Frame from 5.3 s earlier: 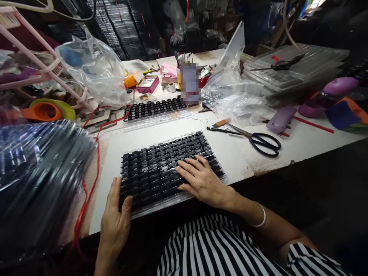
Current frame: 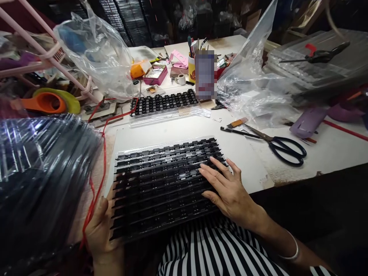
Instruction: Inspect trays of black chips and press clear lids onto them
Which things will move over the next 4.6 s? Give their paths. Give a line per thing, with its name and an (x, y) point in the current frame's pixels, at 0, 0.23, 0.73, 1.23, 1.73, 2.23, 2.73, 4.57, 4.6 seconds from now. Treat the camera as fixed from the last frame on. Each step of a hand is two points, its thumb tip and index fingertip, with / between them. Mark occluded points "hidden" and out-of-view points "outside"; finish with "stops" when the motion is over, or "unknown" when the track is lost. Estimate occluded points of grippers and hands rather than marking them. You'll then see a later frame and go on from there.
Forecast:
tray of black chips: (171, 186) (173, 186) (176, 187) (186, 186) (185, 179) (174, 186) (177, 187) (174, 183) (174, 183)
left hand: (104, 199)/(116, 176) (107, 198)/(116, 179) (114, 195)/(119, 178) (132, 196)/(130, 177) (115, 199)/(113, 177) (111, 199)/(114, 178) (121, 193)/(120, 177) (113, 185)/(114, 175) (113, 185)/(114, 175)
right hand: (203, 191)/(198, 171) (188, 213)/(178, 187) (252, 185)/(244, 176) (254, 167)/(235, 164) (241, 167)/(238, 158) (229, 152)/(210, 154) (225, 157)/(218, 152) (225, 154)/(210, 156) (225, 154)/(210, 155)

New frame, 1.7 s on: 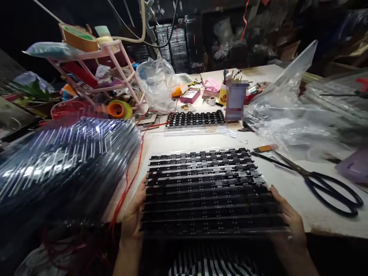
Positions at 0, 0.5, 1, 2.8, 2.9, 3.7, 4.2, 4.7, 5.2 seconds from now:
tray of black chips: (207, 190) (196, 195) (198, 196) (195, 191) (196, 191) (201, 188) (205, 187) (197, 186) (197, 186)
left hand: (147, 190)/(148, 172) (145, 190)/(147, 173) (151, 188)/(150, 174) (147, 178)/(146, 171) (147, 178)/(146, 171) (151, 190)/(148, 174) stops
right hand: (269, 194)/(265, 184) (255, 175)/(234, 172) (250, 179)/(243, 172) (251, 177)/(235, 174) (250, 177)/(235, 174) (253, 181)/(243, 175) (255, 181)/(249, 180) (250, 181)/(236, 178) (250, 180)/(234, 175)

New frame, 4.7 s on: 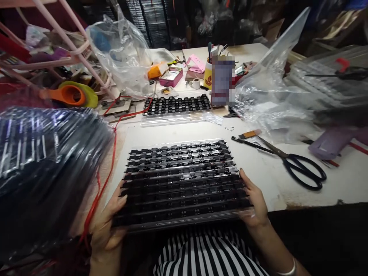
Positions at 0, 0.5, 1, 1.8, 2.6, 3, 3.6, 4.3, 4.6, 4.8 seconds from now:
tray of black chips: (181, 182) (181, 182) (188, 179) (186, 178) (181, 172) (181, 171) (180, 170) (182, 167) (186, 166) (186, 166)
left hand: (126, 195)/(125, 174) (127, 193)/(124, 174) (130, 189)/(134, 171) (131, 188)/(135, 174) (125, 192)/(122, 175) (127, 192)/(124, 173) (127, 191)/(123, 174) (125, 194)/(123, 176) (130, 197)/(124, 179) (131, 195)/(128, 177)
right hand: (235, 170)/(222, 169) (235, 169)/(219, 166) (239, 172)/(230, 168) (235, 171)/(229, 168) (236, 168)/(225, 161) (235, 168)/(227, 162) (236, 170)/(228, 163) (242, 168)/(232, 157) (241, 171)/(235, 161) (241, 170)/(232, 162)

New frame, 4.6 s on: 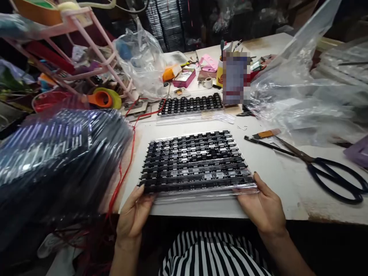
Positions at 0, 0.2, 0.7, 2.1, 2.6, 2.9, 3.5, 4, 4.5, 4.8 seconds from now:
tray of black chips: (194, 163) (195, 163) (193, 163) (190, 160) (187, 158) (188, 158) (187, 158) (189, 157) (191, 157) (192, 157)
left hand: (144, 187)/(140, 171) (145, 185)/(142, 169) (144, 183)/(142, 168) (132, 183)/(139, 171) (133, 179)/(134, 166) (133, 179)/(134, 166) (132, 177)/(143, 170) (132, 182)/(142, 180) (131, 182)/(144, 176) (131, 182)/(144, 178)
right hand: (253, 171)/(246, 161) (252, 171)/(243, 161) (251, 172)/(243, 161) (247, 172)/(238, 162) (251, 173)/(241, 163) (253, 178)/(240, 162) (252, 177)/(241, 171) (251, 178)/(241, 172) (250, 178)/(241, 173) (250, 179)/(240, 175)

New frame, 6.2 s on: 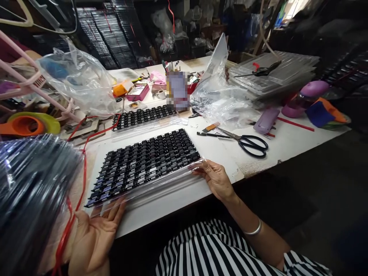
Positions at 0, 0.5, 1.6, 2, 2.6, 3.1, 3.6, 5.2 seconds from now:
tray of black chips: (147, 165) (155, 168) (151, 184) (153, 180) (155, 180) (153, 179) (148, 179) (150, 181)
left hand: (81, 210)/(97, 191) (84, 213)/(101, 194) (141, 157)/(136, 146) (63, 203)/(68, 190) (118, 197)/(115, 185) (119, 193)/(113, 178) (80, 203)/(81, 189) outside
right hand: (203, 162)/(195, 166) (198, 188)/(187, 199) outside/(113, 265) (213, 164)/(207, 160) (205, 163)/(202, 159) (205, 163)/(201, 159) (203, 164)/(198, 158) (201, 169)/(198, 160)

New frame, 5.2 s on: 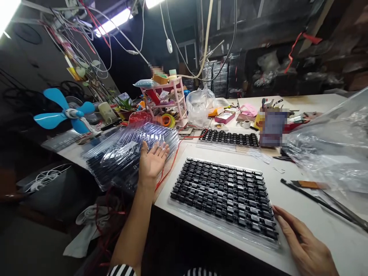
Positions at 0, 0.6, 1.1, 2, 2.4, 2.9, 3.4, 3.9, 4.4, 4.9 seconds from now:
clear ribbed plastic lid: (141, 147) (154, 138) (167, 139) (218, 187) (218, 187) (215, 188) (217, 187) (220, 185) (208, 158) (216, 186)
left hand: (148, 142)/(158, 140) (174, 164)/(175, 156) (204, 183)/(191, 159) (185, 170)/(186, 162) (190, 172)/(189, 162) (184, 172)/(186, 163) (182, 179)/(184, 168) (188, 215)/(189, 179) (176, 197)/(177, 172) (186, 208)/(187, 178)
right hand: (279, 222)/(274, 209) (271, 222)/(262, 210) (228, 200)/(222, 201) (280, 206)/(281, 194) (267, 196)/(256, 181) (236, 185)/(233, 172) (251, 188)/(251, 175) (288, 190)/(279, 179) (210, 191)/(199, 177) (301, 200)/(295, 183)

